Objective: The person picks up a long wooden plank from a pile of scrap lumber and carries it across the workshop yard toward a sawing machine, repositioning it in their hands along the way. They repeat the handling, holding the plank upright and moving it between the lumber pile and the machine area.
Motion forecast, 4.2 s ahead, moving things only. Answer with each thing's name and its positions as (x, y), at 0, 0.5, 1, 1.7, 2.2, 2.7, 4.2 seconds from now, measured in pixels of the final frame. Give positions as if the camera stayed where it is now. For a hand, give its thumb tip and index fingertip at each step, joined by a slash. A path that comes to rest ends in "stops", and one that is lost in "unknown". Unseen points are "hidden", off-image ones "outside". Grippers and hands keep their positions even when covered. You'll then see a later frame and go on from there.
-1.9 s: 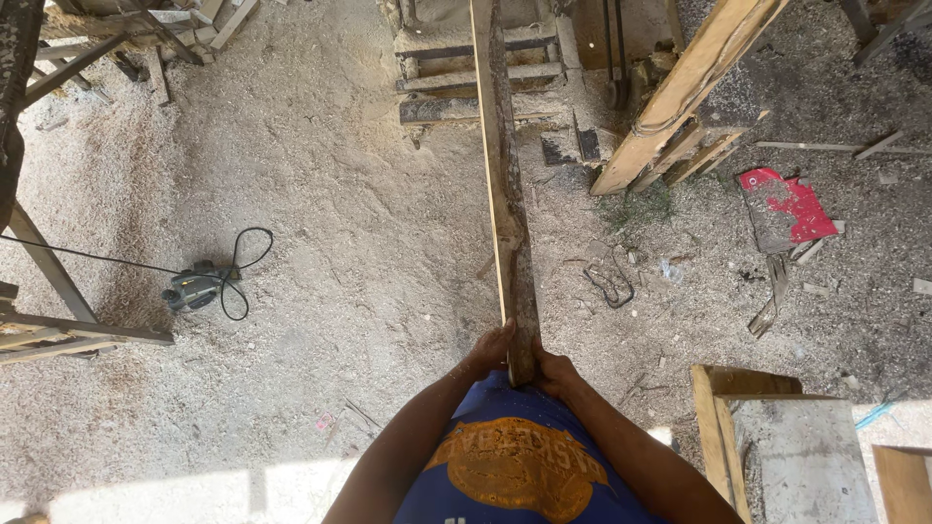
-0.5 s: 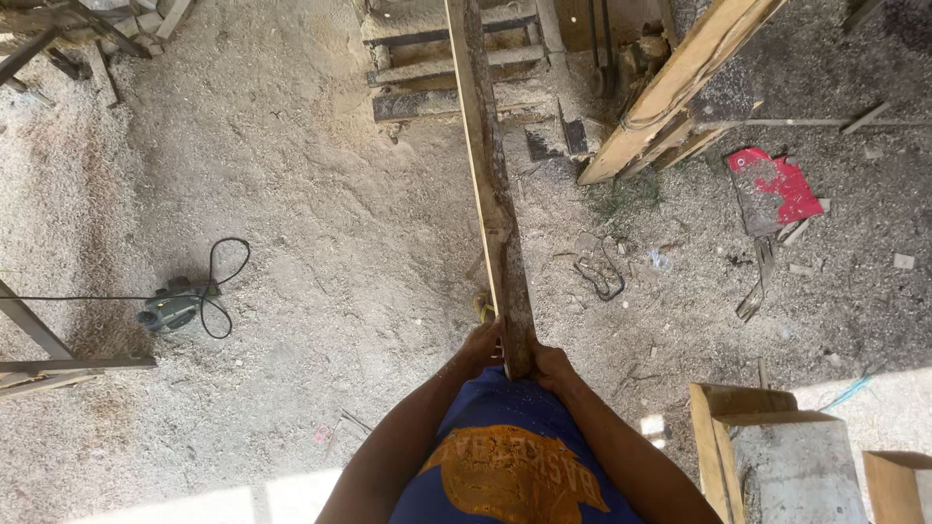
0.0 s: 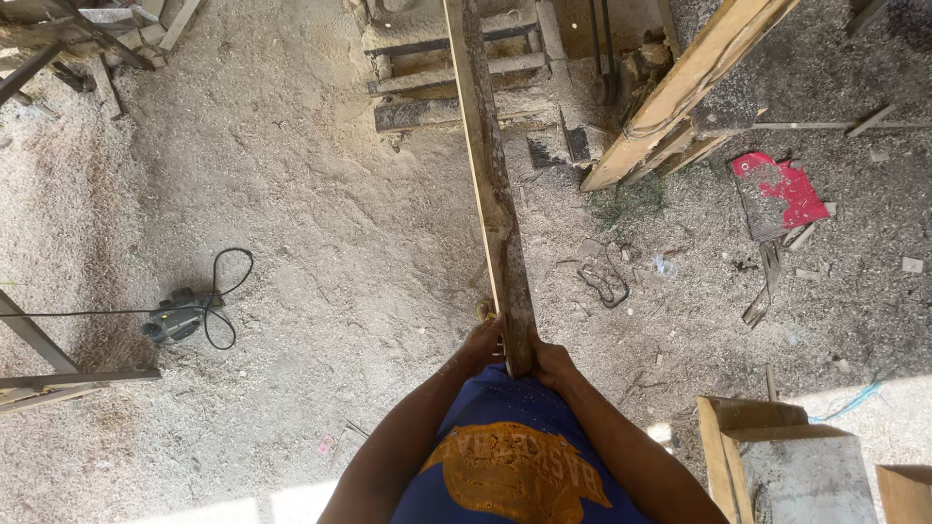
long bark-edged wooden plank: (492, 196) (489, 184) (487, 166) (483, 139) (480, 118) (477, 98) (470, 63)
left hand: (504, 306)/(516, 318) (501, 293)/(511, 306) (498, 276)/(510, 292) (493, 252)/(507, 271) (491, 232)/(500, 250) (489, 213)/(499, 234) (479, 178)/(492, 198)
right hand: (525, 313)/(504, 328) (522, 299)/(503, 322) (519, 281)/(499, 300) (514, 255)/(499, 280) (508, 234)/(494, 260) (506, 217)/(494, 245) (500, 182)/(486, 206)

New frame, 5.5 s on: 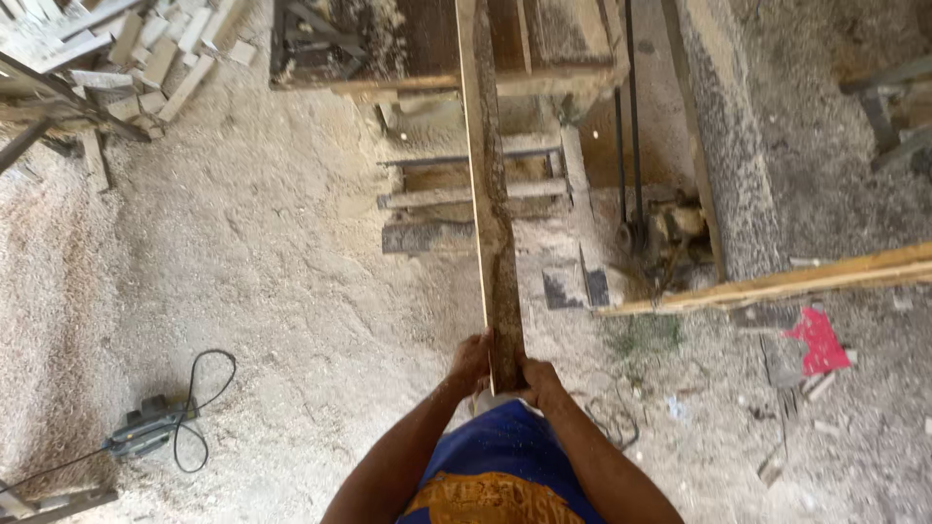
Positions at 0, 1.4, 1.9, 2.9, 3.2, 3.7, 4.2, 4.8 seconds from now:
long bark-edged wooden plank: (491, 196) (486, 153) (484, 139) (609, 112) stops
left hand: (492, 319)/(502, 338) (487, 268)/(496, 286) (483, 244)/(493, 262) (284, 117)/(288, 126) (199, 28)/(200, 32) outside outside outside
right hand: (511, 337)/(493, 353) (507, 291)/(495, 304) (502, 270)/(494, 284) (265, 118)/(281, 90) (198, 29)/(214, 9) outside outside outside

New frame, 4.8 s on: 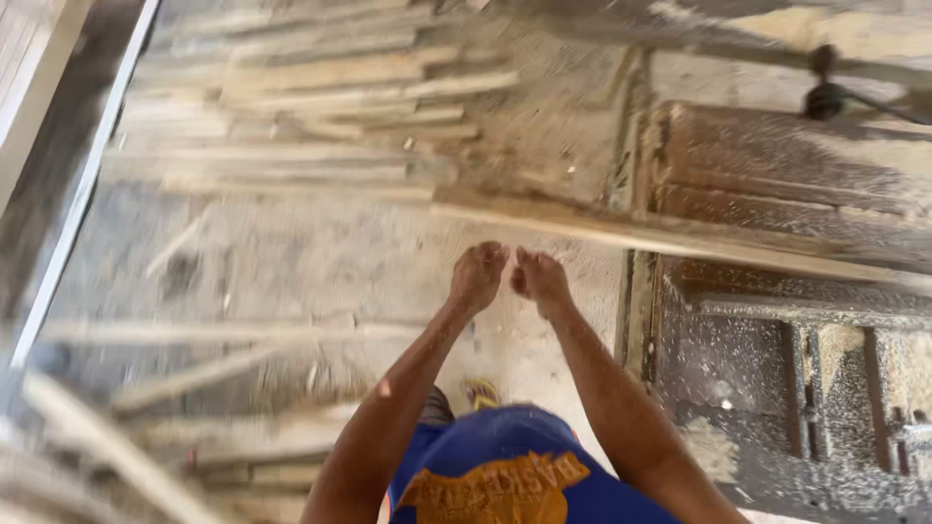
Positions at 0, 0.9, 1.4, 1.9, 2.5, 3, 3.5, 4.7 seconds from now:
long bark-edged wooden plank: (699, 245) (643, 270) (609, 266) (597, 260) (586, 254) (577, 255) (568, 250) (539, 240)
long sawn wooden strip: hidden (634, 244) (593, 241) (573, 232) (551, 222) (540, 226) (525, 220) (480, 206)
left hand: (507, 248)/(501, 246) (515, 223)/(521, 209) (498, 221)/(497, 225) (459, 224)/(487, 222) (439, 217)/(461, 219) (421, 215)/(445, 218) (403, 211)/(432, 214) (357, 201)/(385, 206)
right hand: (516, 242)/(516, 262) (524, 211)/(553, 238) (518, 226)/(551, 225) (510, 215)/(544, 219) (493, 205)/(523, 203) (484, 203)/(479, 235) (465, 196)/(451, 235) (409, 188)/(438, 189)

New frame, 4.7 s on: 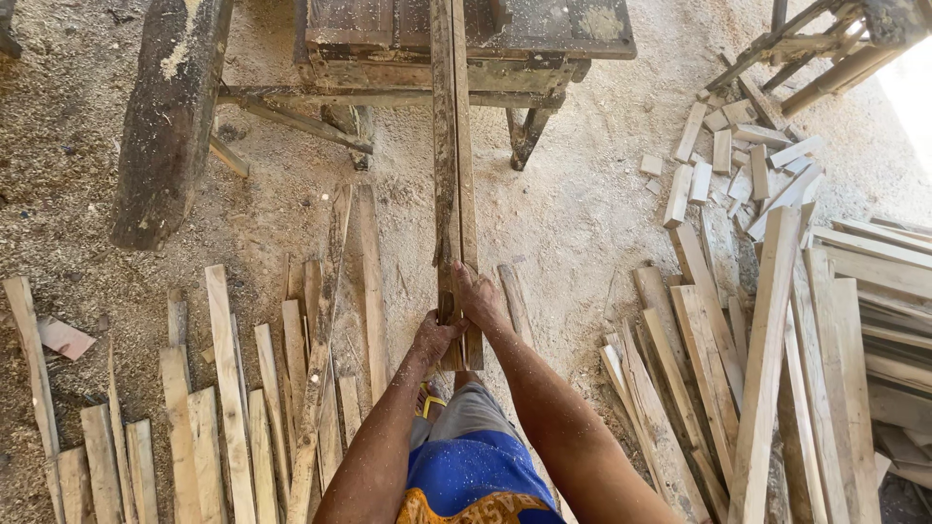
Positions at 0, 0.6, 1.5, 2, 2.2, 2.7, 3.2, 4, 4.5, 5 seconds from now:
long bark-edged wooden plank: (446, 167) (449, 196) (448, 234) (448, 256) (450, 261) (448, 294) (444, 337) (447, 407) (448, 464) outside
long sawn wooden strip: (466, 175) (467, 198) (470, 236) (469, 256) (471, 260) (470, 291) (468, 332) (472, 397) (474, 453) outside
left hand: (481, 310)/(460, 301) (483, 342)/(460, 327) (488, 390)/(459, 371) (486, 422)/(461, 399) (486, 435)/(457, 412) (486, 468)/(463, 442) (486, 501)/(459, 472) outside outside outside
right hand: (442, 271)/(443, 234) (439, 292)/(450, 266) (450, 325)/(486, 330) (450, 354)/(475, 363) (451, 368)/(488, 367) (446, 401)/(482, 382) (444, 452)/(446, 409) (449, 512)/(475, 501) outside outside

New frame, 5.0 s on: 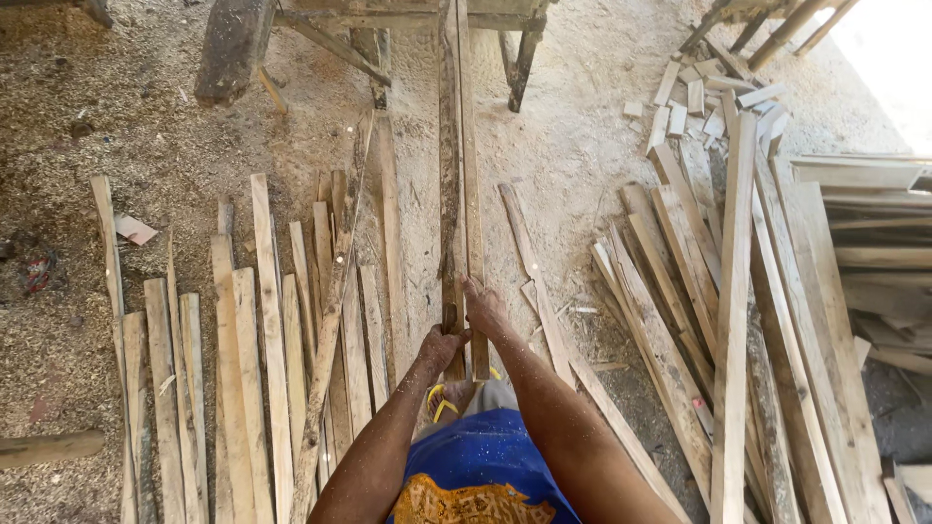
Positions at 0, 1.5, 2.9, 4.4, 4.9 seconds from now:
long bark-edged wooden plank: (450, 182) (435, 168) (324, 172) stops
long sawn wooden strip: (472, 186) (507, 247) (577, 212) outside (824, 239)
left hand: (483, 321)/(459, 319) (454, 293)/(441, 293) (568, 228)/(573, 235) (793, 237)/(774, 259) (636, 100)/(632, 114)
right hand: (447, 259)/(456, 275) (501, 331)/(512, 343) (576, 271)/(591, 254) outside (674, 105)/(673, 114)

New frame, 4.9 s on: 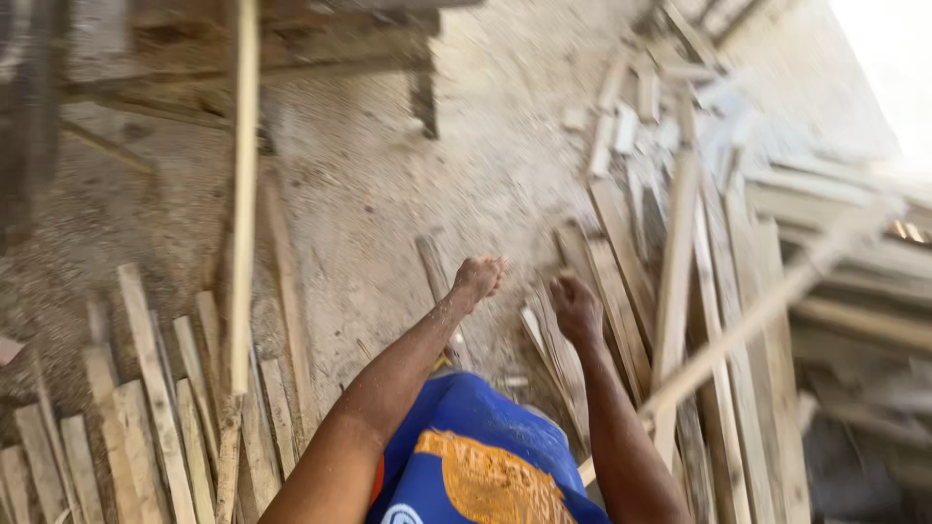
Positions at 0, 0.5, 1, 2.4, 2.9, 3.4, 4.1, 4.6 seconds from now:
long bark-edged wooden plank: (243, 196) (243, 196) (243, 196) (243, 196) outside outside outside outside
left hand: (507, 250)/(503, 270) (455, 140)/(457, 150) outside outside outside outside outside outside
right hand: (547, 272)/(553, 271) (523, 136)/(525, 143) outside outside outside outside outside outside

